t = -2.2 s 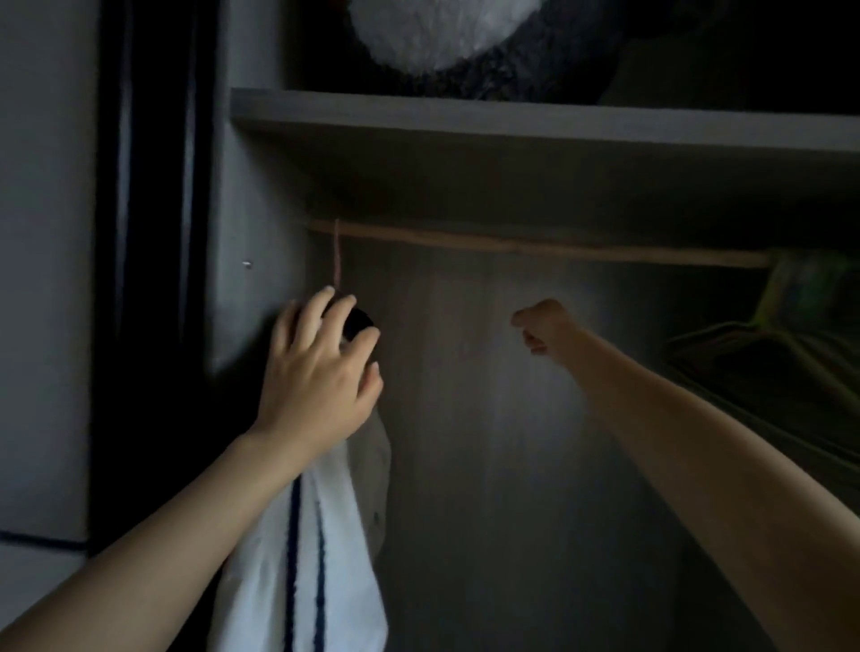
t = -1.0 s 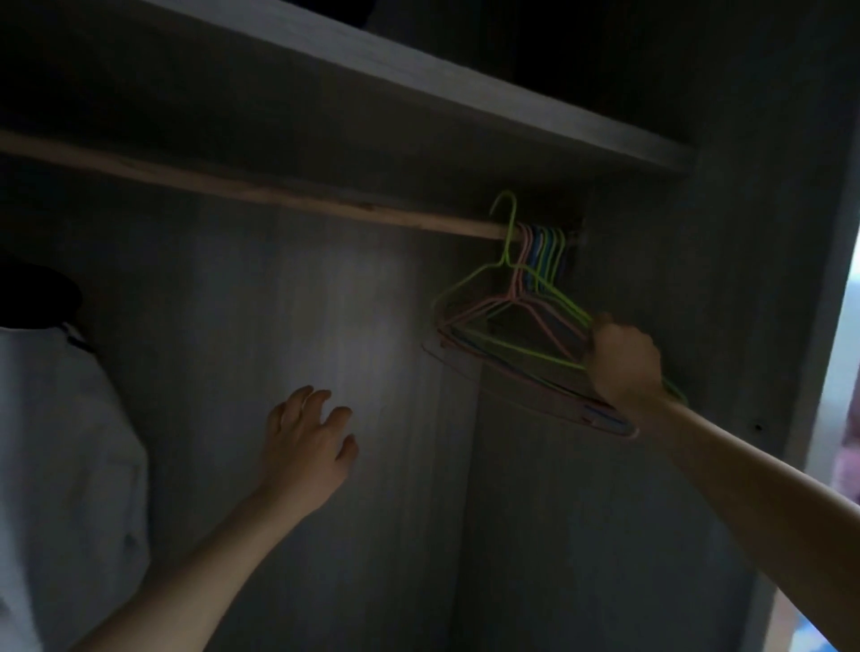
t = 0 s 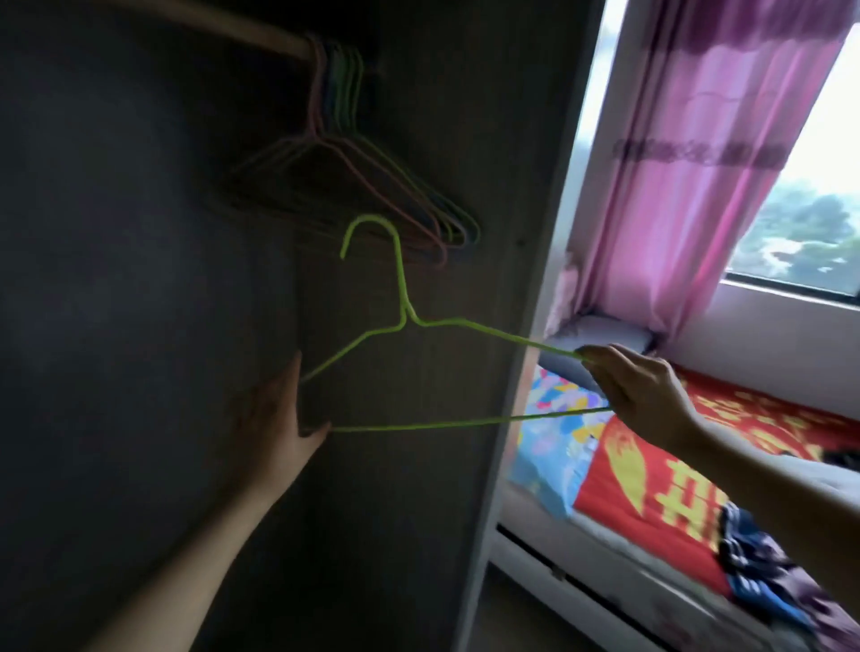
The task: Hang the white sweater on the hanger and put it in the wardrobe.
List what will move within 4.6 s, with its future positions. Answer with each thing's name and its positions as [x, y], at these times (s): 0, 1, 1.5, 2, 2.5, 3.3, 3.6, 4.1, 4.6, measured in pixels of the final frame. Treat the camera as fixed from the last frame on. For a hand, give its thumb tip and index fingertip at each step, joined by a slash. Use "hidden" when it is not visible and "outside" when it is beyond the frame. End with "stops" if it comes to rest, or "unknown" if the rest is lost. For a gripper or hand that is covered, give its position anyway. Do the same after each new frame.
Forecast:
green hanger: [417, 343] outside outside outside outside outside outside outside outside
fluffy white sweater: [813, 477] [813, 477] [813, 477] [813, 477] [813, 477] [813, 477] [813, 477] [813, 477] outside
left hand: [324, 438]/[291, 362] [791, 568]/[857, 565] [818, 528]/[838, 520] outside outside outside outside outside outside
right hand: [589, 358]/[575, 351] outside outside outside outside outside outside outside outside

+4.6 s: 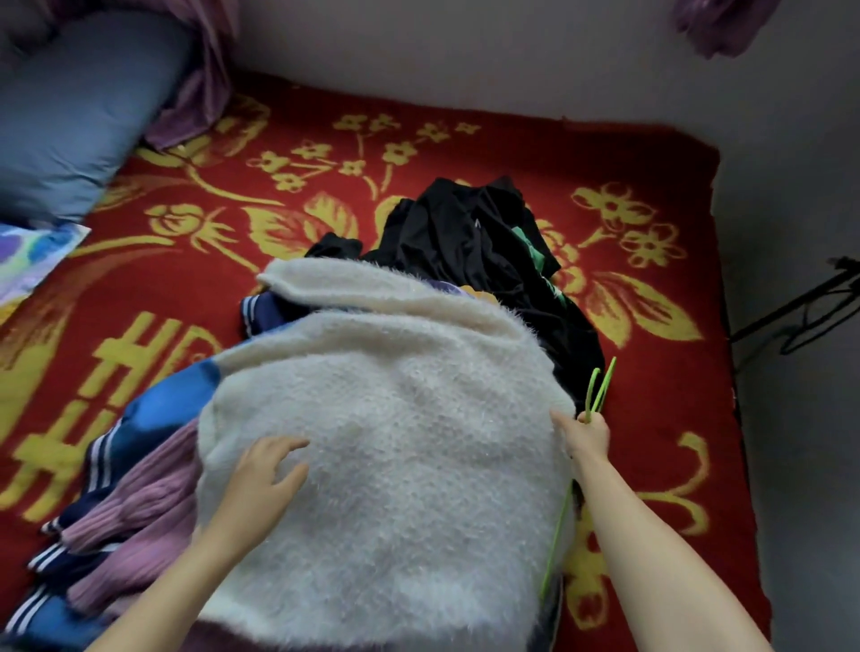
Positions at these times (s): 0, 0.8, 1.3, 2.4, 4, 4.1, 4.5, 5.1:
green hanger: [583, 444] [559, 523] hidden outside outside outside outside hidden
fluffy white sweater: [396, 464] [371, 579] outside outside outside outside outside outside
left hand: [305, 465]/[306, 448] [318, 557]/[331, 522] outside outside outside outside outside outside
right hand: [552, 412]/[576, 421] [516, 576]/[549, 605] unknown

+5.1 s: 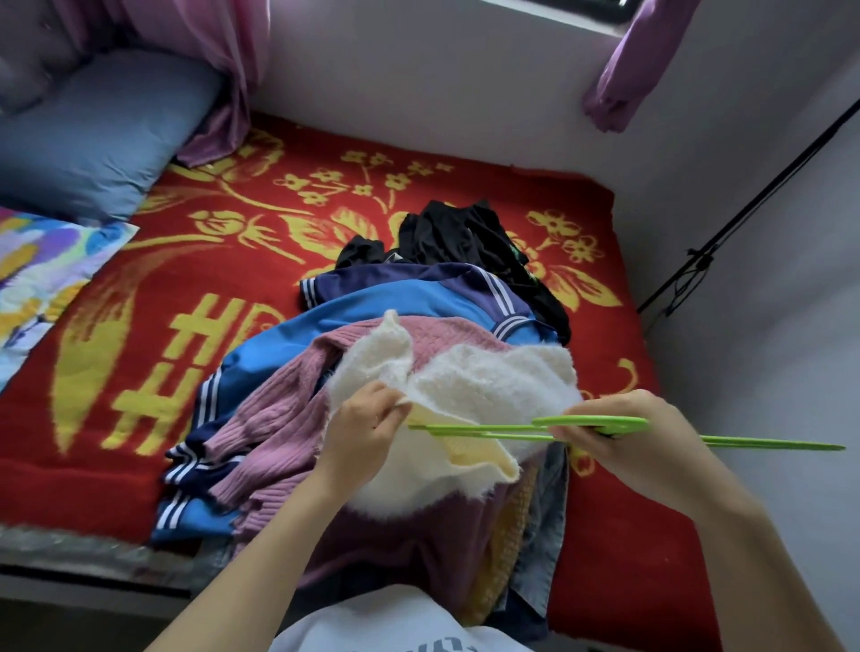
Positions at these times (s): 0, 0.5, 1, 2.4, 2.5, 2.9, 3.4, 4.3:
green hanger: [578, 430] [606, 450] [628, 462] [603, 383] [590, 388] [528, 391] [499, 358] [397, 278]
fluffy white sweater: [437, 423] [456, 428] [449, 427] [445, 429] [446, 428] [439, 447] [423, 430] [407, 378]
left hand: [414, 398]/[405, 415] [486, 391]/[473, 374] [385, 384]/[376, 399] [431, 365]/[394, 363] [434, 370]/[402, 368] [457, 396]/[428, 393] [435, 352]/[403, 362] [332, 282]/[318, 295]
right hand: [539, 426]/[550, 444] [589, 420]/[598, 464] [623, 443]/[621, 477] [580, 362]/[591, 397] [565, 371]/[577, 400] [482, 356]/[491, 379] [494, 341]/[510, 333] [607, 380]/[610, 384]

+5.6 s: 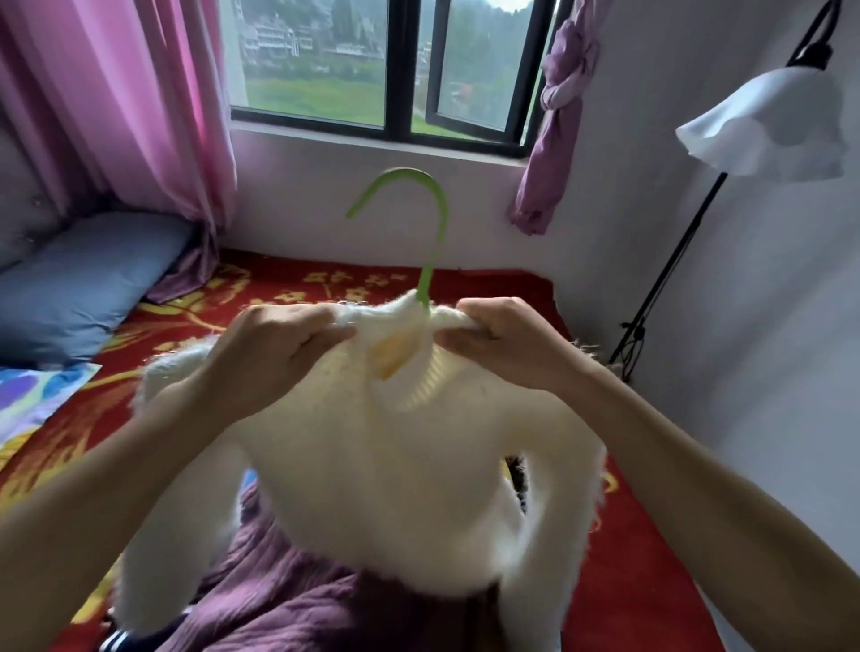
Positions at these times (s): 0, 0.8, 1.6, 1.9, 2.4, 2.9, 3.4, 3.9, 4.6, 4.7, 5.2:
green hanger: [423, 298] [478, 286] [200, 173] outside hidden hidden hidden hidden hidden hidden hidden
fluffy white sweater: [383, 457] [401, 446] [275, 447] outside hidden hidden hidden hidden hidden hidden hidden
left hand: [350, 311]/[314, 338] [272, 310]/[252, 325] outside unknown
right hand: [435, 332]/[489, 336] [489, 290]/[483, 301] [166, 155]/[211, 191] outside unknown

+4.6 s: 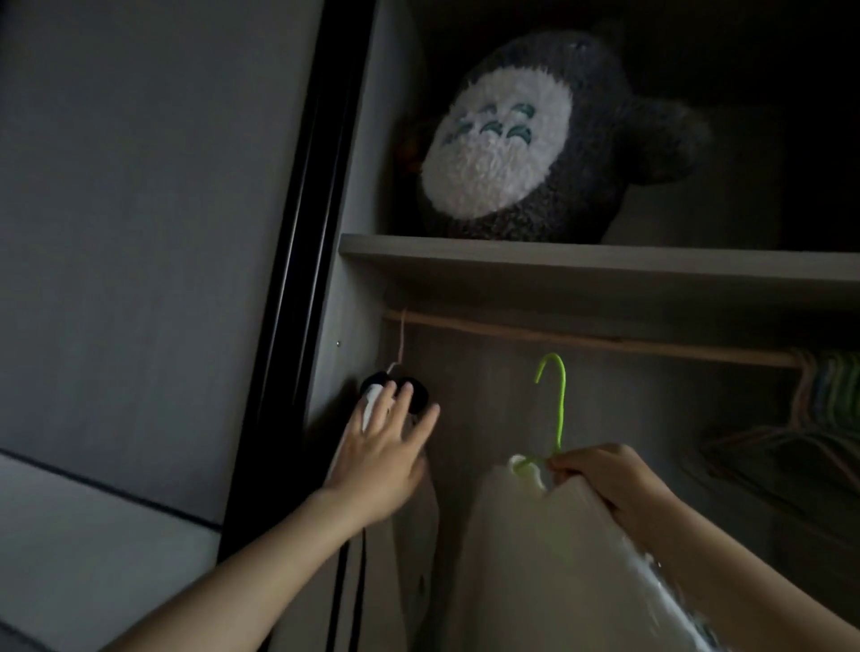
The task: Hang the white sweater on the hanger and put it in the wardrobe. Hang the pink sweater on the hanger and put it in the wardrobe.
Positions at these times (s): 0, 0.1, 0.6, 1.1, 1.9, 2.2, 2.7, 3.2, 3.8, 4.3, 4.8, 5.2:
green hanger: [559, 450] [538, 433] [496, 364] [463, 334] [427, 344] [425, 357] [425, 357] [425, 357] [425, 357] hidden hidden hidden
fluffy white sweater: [558, 571] [532, 537] [477, 468] [449, 452] [403, 484] [413, 529] [413, 529] [413, 529] [413, 529] [413, 529] hidden hidden
pink hanger: [800, 453] [800, 453] [800, 453] [800, 453] [800, 453] [800, 453] [800, 453] [800, 453] [800, 408] [752, 474] outside hidden
left hand: [411, 476]/[424, 416] [372, 438]/[382, 383] [345, 387]/[338, 334] [341, 384]/[331, 331] [341, 381]/[331, 332] [338, 385]/[331, 340] [481, 452]/[471, 443] [548, 554]/[541, 521] [564, 561]/[548, 553] [643, 555]/[618, 489] outside unknown
right hand: [546, 472]/[557, 480] [527, 451]/[531, 456] [492, 374]/[490, 380] [456, 340]/[462, 348] [417, 356]/[424, 364] [452, 362]/[461, 369] [684, 410]/[694, 396] outside outside outside unknown

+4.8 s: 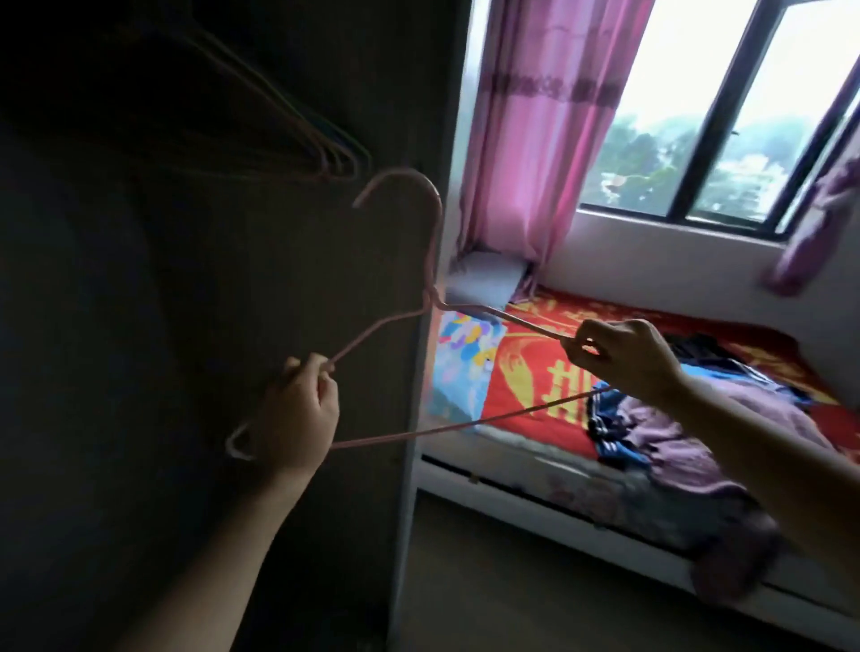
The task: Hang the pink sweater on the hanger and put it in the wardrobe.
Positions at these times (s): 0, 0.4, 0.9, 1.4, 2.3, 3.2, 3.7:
pink hanger: [430, 329] [713, 429] outside outside outside outside [855, 443]
pink knit sweater: [712, 437] [712, 437] [712, 437] [712, 437] [712, 437] [712, 437] [727, 449]
left hand: [321, 368]/[327, 371] [600, 441]/[607, 437] [760, 467]/[755, 466] [813, 403]/[813, 397] [824, 423]/[806, 425] [751, 421]/[746, 420] [751, 427]/[748, 426]
right hand: [563, 339]/[582, 349] [847, 460]/outside outside outside outside [842, 452]/[852, 445] [836, 456]/[845, 449]

